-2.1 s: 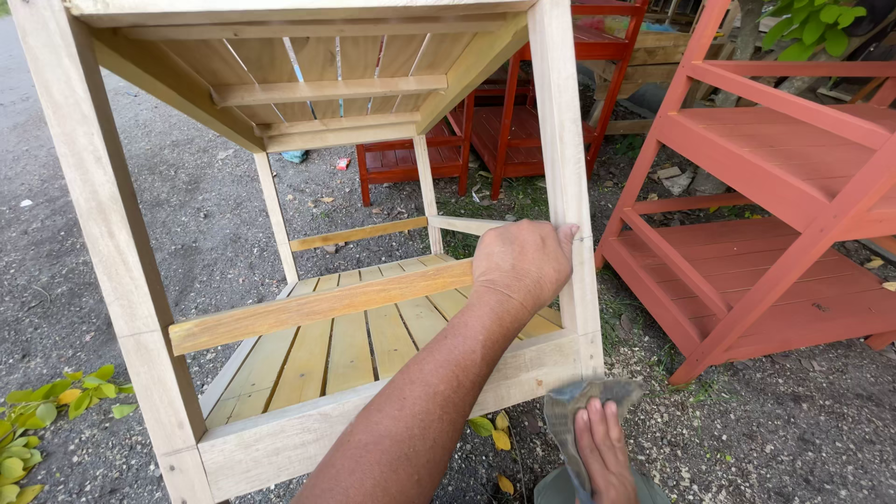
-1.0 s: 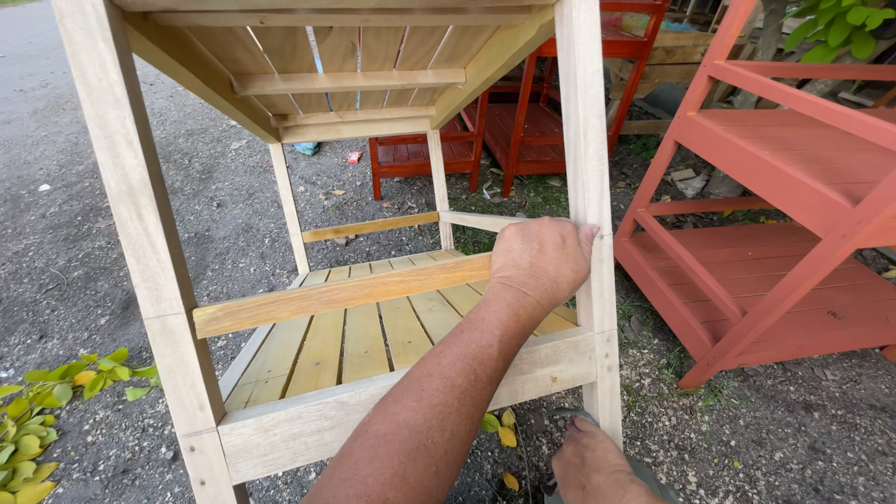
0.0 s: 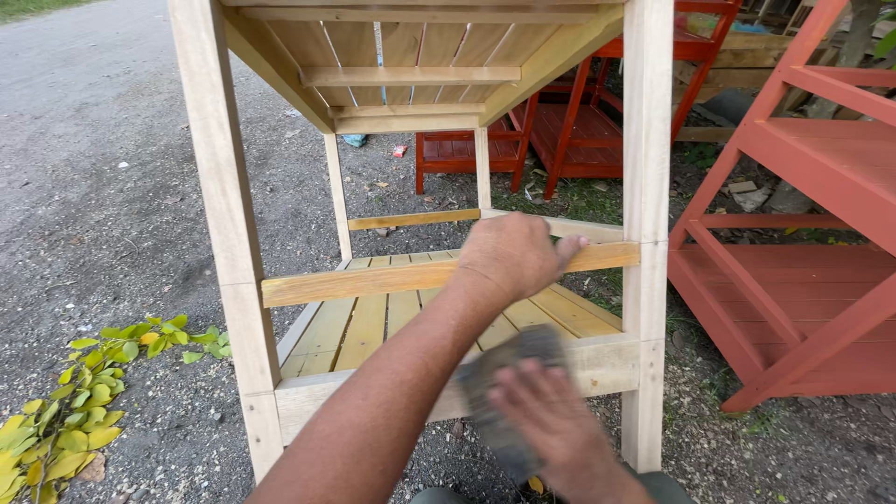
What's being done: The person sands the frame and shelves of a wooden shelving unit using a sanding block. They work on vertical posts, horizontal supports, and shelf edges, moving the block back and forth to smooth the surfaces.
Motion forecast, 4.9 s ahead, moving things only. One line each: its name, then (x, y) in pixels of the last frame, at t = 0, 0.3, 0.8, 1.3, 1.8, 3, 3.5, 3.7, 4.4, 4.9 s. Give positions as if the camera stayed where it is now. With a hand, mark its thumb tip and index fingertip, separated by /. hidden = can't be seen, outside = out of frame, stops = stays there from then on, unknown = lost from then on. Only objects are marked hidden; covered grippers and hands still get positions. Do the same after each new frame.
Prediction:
worn gray sandpaper sheet: (515, 392) (515, 387) (492, 394) (438, 388) (514, 353) (569, 365) (607, 296) (533, 264) (557, 244) (586, 241)
left hand: (584, 239)/(529, 265) (559, 233)/(521, 257) (399, 233)/(382, 242) (405, 229)/(383, 253) (404, 231)/(382, 257) (386, 231)/(375, 248) (385, 232)/(374, 256) (381, 233)/(368, 256) (392, 239)/(358, 285) (390, 240)/(363, 283)
right hand: (536, 427)/(505, 390) (507, 435)/(499, 380) (477, 439)/(468, 389) (445, 419)/(404, 390) (520, 383)/(485, 353) (562, 394)/(541, 361) (571, 339)/(586, 290) (532, 306)/(508, 262) (548, 281)/(540, 228) (582, 284)/(573, 235)

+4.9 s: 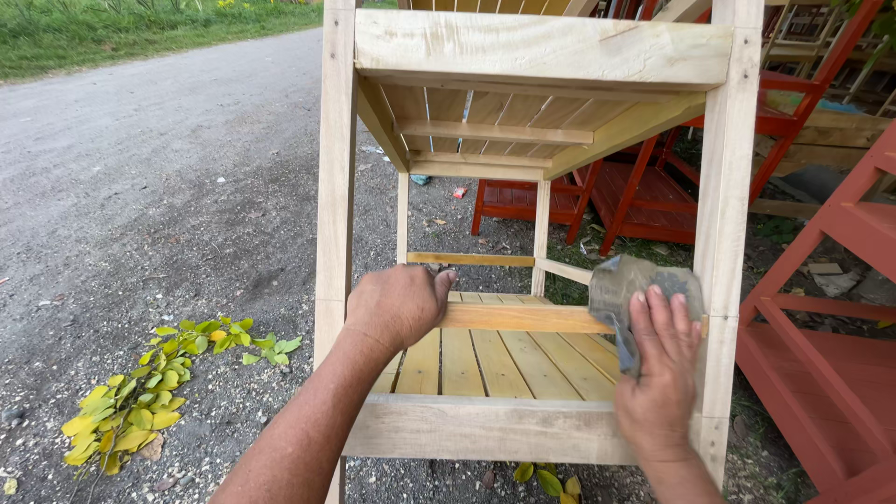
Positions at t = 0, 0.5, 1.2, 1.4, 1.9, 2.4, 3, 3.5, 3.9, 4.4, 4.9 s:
worn gray sandpaper sheet: (644, 302) (601, 320) (546, 337) (499, 334) (547, 338) (705, 328) (705, 217) (720, 156) (727, 110) (732, 72) (696, 30)
left hand: (449, 275)/(418, 312) (448, 272)/(423, 302) (414, 227)/(433, 249) (422, 209)/(443, 233) (485, 238)/(490, 262) (578, 265)/(577, 251) (587, 242)/(580, 212) (520, 182)/(503, 126) (521, 192)/(509, 141) (524, 197)/(514, 151) (526, 197)/(515, 152)
right hand: (636, 346)/(631, 294) (593, 368)/(584, 317) (556, 348)/(514, 349) (513, 339)/(470, 346) (566, 356)/(515, 345) (694, 389)/(692, 317) (695, 274)/(684, 198) (695, 222)/(703, 146) (689, 161)/(709, 97) (690, 114)/(713, 59) (631, 70)/(659, 14)

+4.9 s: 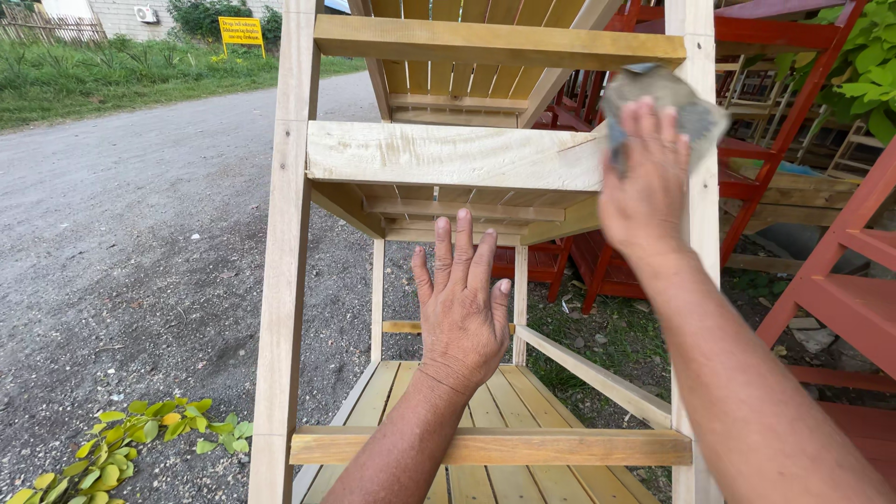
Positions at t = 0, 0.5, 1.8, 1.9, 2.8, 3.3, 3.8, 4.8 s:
worn gray sandpaper sheet: (661, 118) (598, 125) (532, 144) (530, 141) (288, 135) (372, 138) (550, 158) (437, 158)
left hand: (501, 279)/(488, 232) (503, 277)/(482, 217) (542, 192)/(562, 138) (544, 182)/(558, 135) (333, 137)/(317, 102) (395, 171)/(405, 128) (554, 212)/(578, 161) (480, 183)/(485, 143)
right hand: (601, 152)/(625, 101) (569, 165)/(583, 111) (613, 165)/(688, 125) (621, 160)/(686, 126) (615, 160)/(649, 118) (608, 163)/(642, 122) (625, 182)/(640, 131) (673, 165)/(656, 120)

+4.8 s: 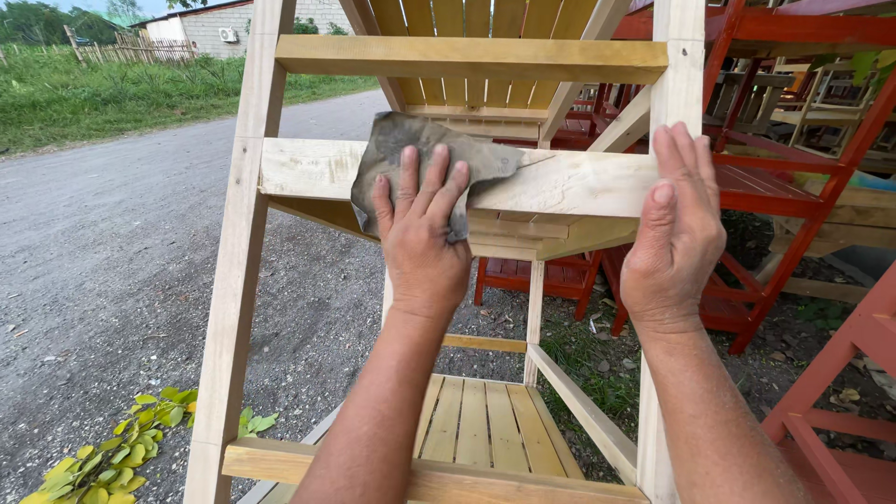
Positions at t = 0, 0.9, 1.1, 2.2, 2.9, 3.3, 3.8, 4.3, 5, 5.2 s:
worn gray sandpaper sheet: (427, 171) (546, 165) (477, 164) (464, 156) (470, 143) (262, 152) (325, 166) (607, 168) (600, 185) (611, 156)
left hand: (472, 196)/(475, 156) (558, 219)/(576, 166) (503, 205)/(514, 159) (493, 197)/(498, 140) (495, 177)/(504, 128) (325, 143)/(306, 114) (376, 175)/(371, 132) (624, 217)/(672, 169) (647, 253)/(657, 188) (658, 211)/(668, 150)
right hand: (663, 184)/(656, 133) (636, 181)/(627, 141) (639, 178)/(626, 148) (619, 173)/(621, 156) (591, 181)/(606, 153) (574, 162)/(612, 107) (676, 145)/(664, 102) (757, 171)/(744, 112) (777, 178)/(764, 112) (758, 180)/(744, 113)

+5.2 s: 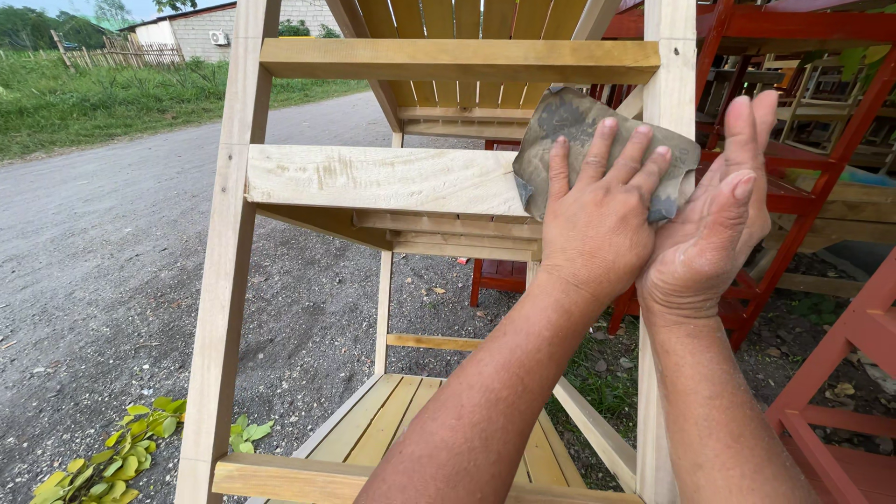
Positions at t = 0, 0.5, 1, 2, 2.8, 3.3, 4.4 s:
worn gray sandpaper sheet: (605, 157) (608, 147) (615, 149) (615, 143) (570, 183) (562, 175) (518, 150)
left hand: (652, 211)/(662, 149) (655, 196)/(665, 136) (662, 204)/(677, 146) (661, 193)/(672, 132) (607, 227)/(624, 169) (591, 230)/(611, 167) (551, 201)/(568, 133)
right hand: (752, 180)/(737, 112) (761, 184)/(730, 117) (768, 188)/(730, 119) (756, 184)/(700, 126) (683, 186)/(663, 125) (705, 174)/(652, 136) (665, 175)/(622, 147)

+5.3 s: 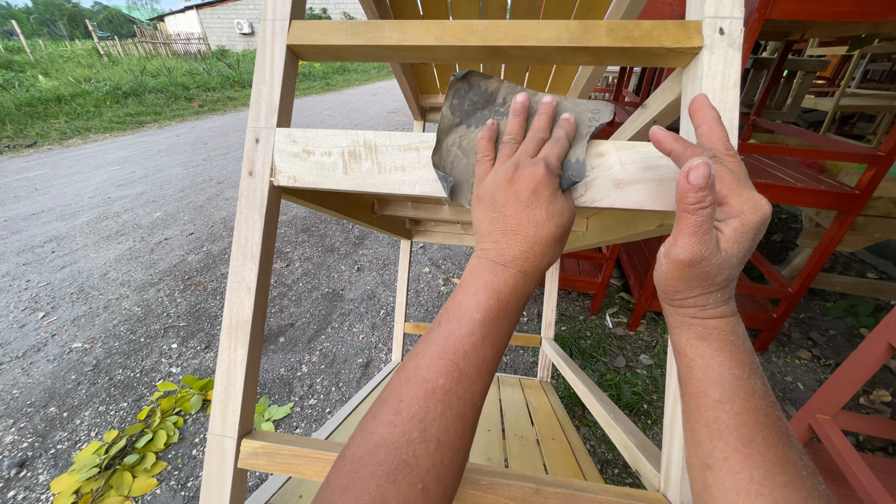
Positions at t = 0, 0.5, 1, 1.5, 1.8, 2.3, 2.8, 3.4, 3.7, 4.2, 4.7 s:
worn gray sandpaper sheet: (515, 137) (495, 138) (499, 143) (511, 138) (529, 147) (575, 156) (423, 139) (281, 142) (301, 88) (311, 61) (491, 45)
left hand: (553, 182)/(566, 116) (544, 186)/(544, 117) (540, 198)/(545, 122) (552, 186)/(567, 112) (564, 205)/(581, 132) (610, 214)/(640, 155) (474, 141)/(479, 127) (335, 116)/(334, 91) (355, 91)/(342, 22) (353, 64)/(367, 10) (519, 79)/(570, 28)
right hand: (702, 158)/(660, 133) (701, 164)/(656, 140) (699, 165)/(659, 139) (703, 162)/(660, 137) (716, 161)/(668, 138) (753, 166)/(713, 120) (684, 142)/(663, 126) (623, 104)/(663, 49) (608, 122)/(651, 59) (620, 124)/(659, 56) (626, 122)/(670, 52)

